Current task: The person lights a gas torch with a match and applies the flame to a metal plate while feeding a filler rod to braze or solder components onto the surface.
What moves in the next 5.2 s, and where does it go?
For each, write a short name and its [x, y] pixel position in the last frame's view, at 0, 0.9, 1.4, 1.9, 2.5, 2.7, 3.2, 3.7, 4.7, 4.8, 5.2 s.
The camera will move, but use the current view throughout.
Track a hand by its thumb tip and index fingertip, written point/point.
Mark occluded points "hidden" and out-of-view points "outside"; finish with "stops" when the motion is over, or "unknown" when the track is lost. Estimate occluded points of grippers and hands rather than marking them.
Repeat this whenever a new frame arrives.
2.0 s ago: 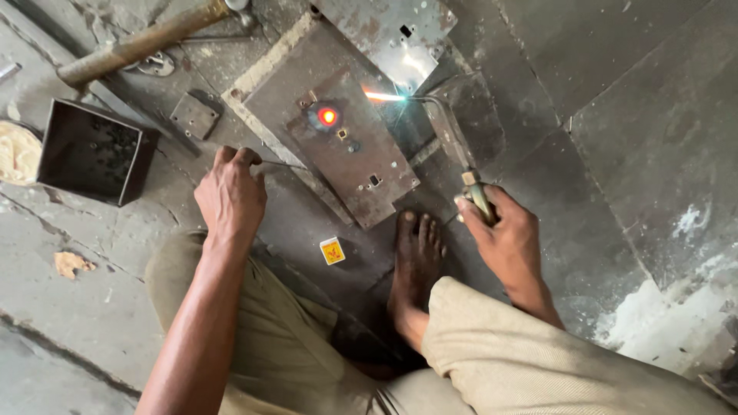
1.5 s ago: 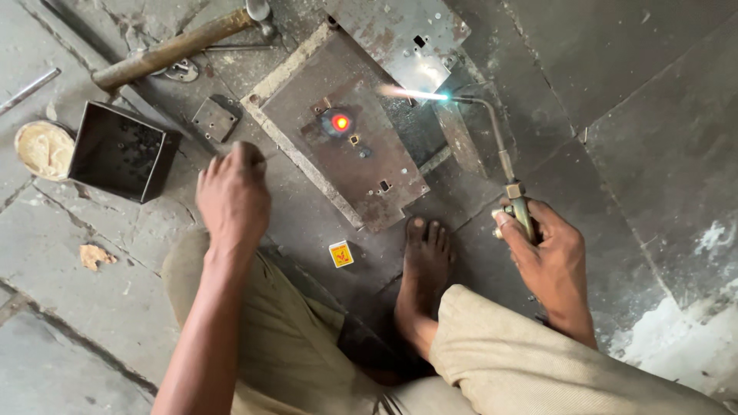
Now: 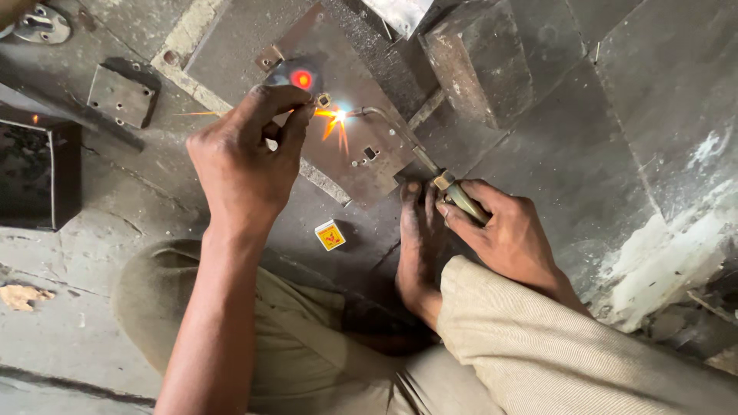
gas welding torch: [442, 180] [440, 182] [439, 182] [440, 183] [439, 180] [439, 179] [441, 181] [443, 181] [462, 179] [455, 190] [436, 189]
thin filler rod: hidden hidden hidden hidden hidden hidden hidden hidden [280, 108] [288, 115] [314, 137]
left hand: [305, 105]/[298, 91] [311, 107]/[302, 95] [306, 108]/[298, 98] [305, 106]/[298, 100] [307, 109]/[301, 106] [307, 110]/[303, 106] [307, 110]/[300, 106] [309, 110]/[305, 106] [256, 144]/[244, 138] [275, 150]/[262, 151] [299, 155]/[287, 156]
right hand: [446, 212]/[452, 189] [443, 214]/[447, 192] [443, 214]/[446, 193] [444, 214]/[445, 194] [442, 212]/[447, 194] [442, 211]/[447, 194] [443, 211]/[448, 195] [446, 214]/[448, 193] [463, 214]/[465, 191] [457, 219]/[460, 207] [439, 220]/[442, 201]

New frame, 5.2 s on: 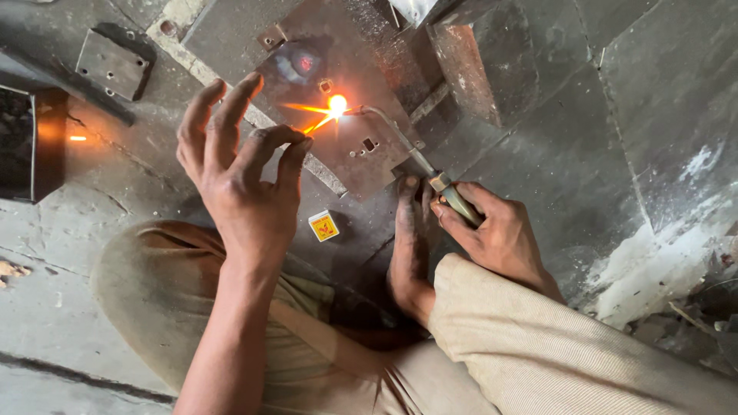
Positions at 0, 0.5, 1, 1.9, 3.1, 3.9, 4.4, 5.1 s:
gas welding torch: [438, 181] [437, 179] [437, 179] [438, 174] [437, 170] [468, 186] [476, 191] [476, 193]
thin filler rod: [319, 123] [321, 125] [317, 122] [310, 113] [307, 102] [312, 142] [345, 126] [390, 103]
left hand: [303, 142]/[292, 142] [304, 139]/[296, 140] [301, 139]/[293, 140] [302, 135]/[290, 126] [287, 125]/[274, 123] [274, 160]/[263, 156] [388, 106]/[382, 101] [361, 110]/[362, 98]
right hand: [441, 213]/[443, 193] [439, 210]/[443, 189] [437, 208]/[439, 185] [438, 203]/[440, 182] [436, 198]/[441, 185] [463, 211]/[469, 196] [470, 218]/[479, 206] [471, 219]/[479, 204]

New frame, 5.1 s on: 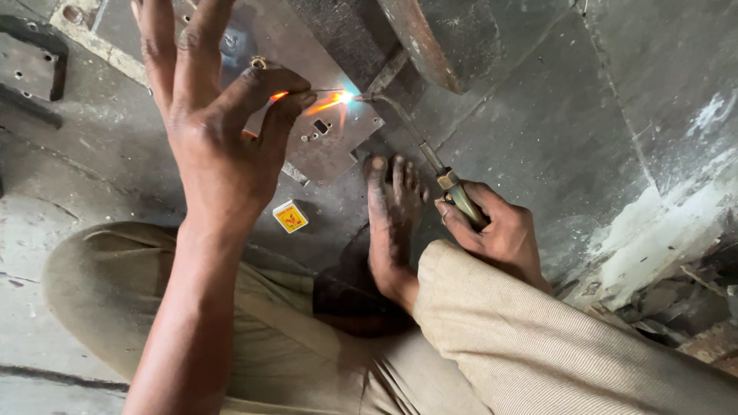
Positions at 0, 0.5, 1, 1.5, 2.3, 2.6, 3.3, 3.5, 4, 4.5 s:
left hand: [297, 101]/[292, 89] [316, 98]/[304, 85] [314, 95]/[302, 87] [314, 94]/[300, 84] [312, 98]/[297, 86] [311, 95]/[297, 91] [305, 90]/[296, 83] [307, 90]/[294, 88] [305, 94]/[297, 83] [306, 99]/[294, 94]

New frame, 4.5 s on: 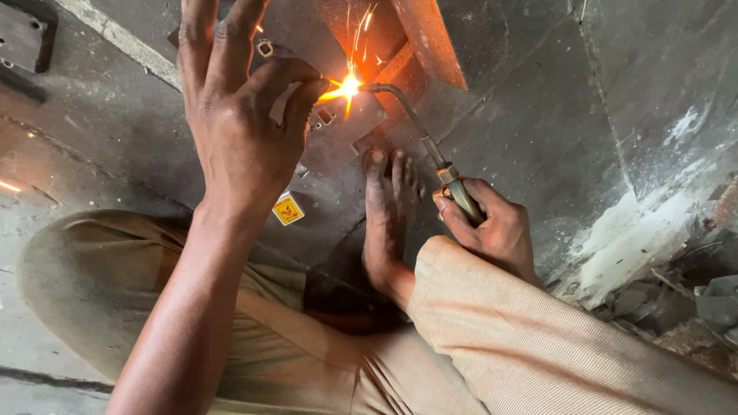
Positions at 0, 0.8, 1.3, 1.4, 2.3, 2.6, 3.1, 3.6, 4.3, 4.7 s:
gas welding torch: [447, 174] [447, 169] [451, 175] [450, 175] [446, 176] [444, 175] [446, 175] [451, 176] [420, 193] [419, 193]
thin filler rod: [332, 82] [328, 97] [326, 106] [331, 104] [331, 105] [332, 107] [332, 107] hidden hidden hidden
left hand: [313, 91]/[301, 85] [251, 100]/[239, 102] [308, 122]/[299, 121] [310, 119]/[302, 123] [312, 117]/[309, 122] [307, 119]/[308, 119] [313, 114]/[312, 113] [275, 105]/[267, 102] [229, 171]/[220, 168] [240, 166]/[232, 163]
right hand: [442, 200]/[447, 191] [443, 200]/[447, 189] [444, 201]/[450, 190] [443, 204]/[449, 186] [440, 204]/[446, 192] [439, 205]/[445, 191] [440, 204]/[446, 196] [444, 203]/[450, 195] [421, 223]/[423, 201] [419, 225]/[423, 201]

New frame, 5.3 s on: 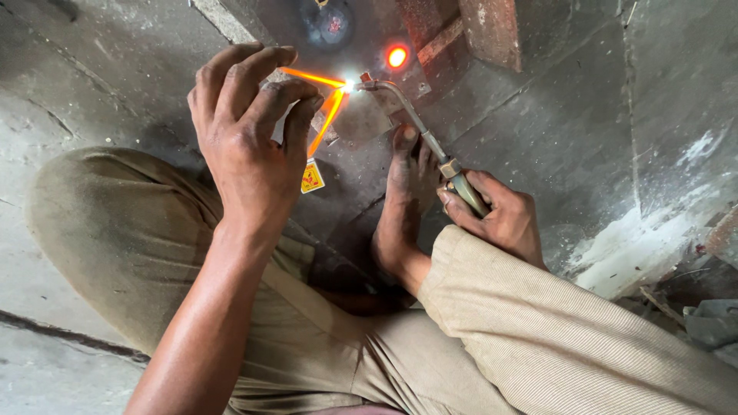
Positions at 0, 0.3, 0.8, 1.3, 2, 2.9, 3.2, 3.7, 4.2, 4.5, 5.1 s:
gas welding torch: [450, 168] [449, 168] [448, 167] [448, 167] [449, 165] [447, 166] [445, 165] [444, 163] [448, 162] [449, 159] [657, 71]
dark metal lock plate: [339, 43] [339, 43] [339, 43] [339, 43] [339, 43] [339, 43] [339, 43] [339, 43] [339, 43] [339, 43] [291, 17]
left hand: [306, 103]/[304, 99] [307, 103]/[303, 101] [308, 102]/[303, 103] [305, 102]/[302, 102] [307, 100]/[299, 100] [307, 98]/[300, 100] [305, 100]/[300, 99] [304, 96]/[298, 96] [264, 75]/[258, 76] [123, 54]/[124, 64] [318, 130]/[324, 141]
right hand: [446, 197]/[450, 174] [444, 196]/[449, 175] [444, 195]/[449, 176] [444, 194]/[449, 173] [444, 194]/[450, 176] [442, 194]/[446, 176] [441, 194]/[445, 176] [441, 191]/[445, 174] [443, 190]/[447, 171] [445, 188]/[452, 170] [602, 100]/[596, 127]

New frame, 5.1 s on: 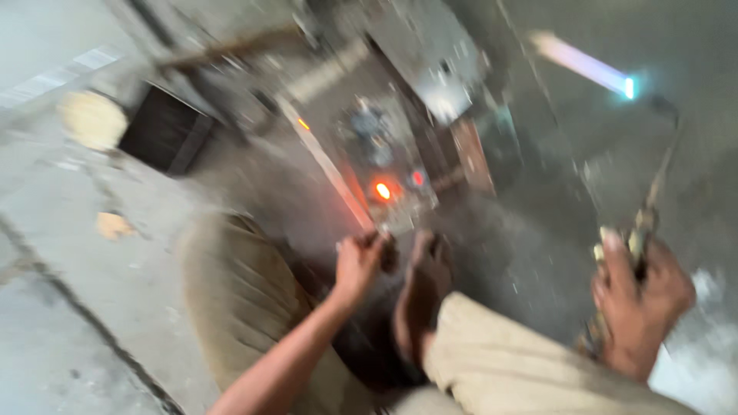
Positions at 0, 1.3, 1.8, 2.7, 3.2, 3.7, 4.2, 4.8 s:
gas welding torch: [646, 221] outside [686, 155] [525, 207] [491, 220] stops
thin filler rod: hidden hidden hidden [374, 7] [403, 94] [403, 109] [401, 114] [400, 117]
shiny silver lock plate: [427, 55] outside [428, 132] stops
left hand: [387, 232]/[389, 242] [429, 7]/[421, 22] [332, 95]/[328, 102] [323, 32]/[319, 8] [365, 94]/[363, 85] [389, 111]/[379, 104] [388, 114]/[380, 106] [387, 118]/[380, 110]
right hand: [607, 237]/[607, 258] outside/[729, 265] [652, 189]/[658, 181] [513, 234]/[522, 225] [487, 248]/[496, 233] stops

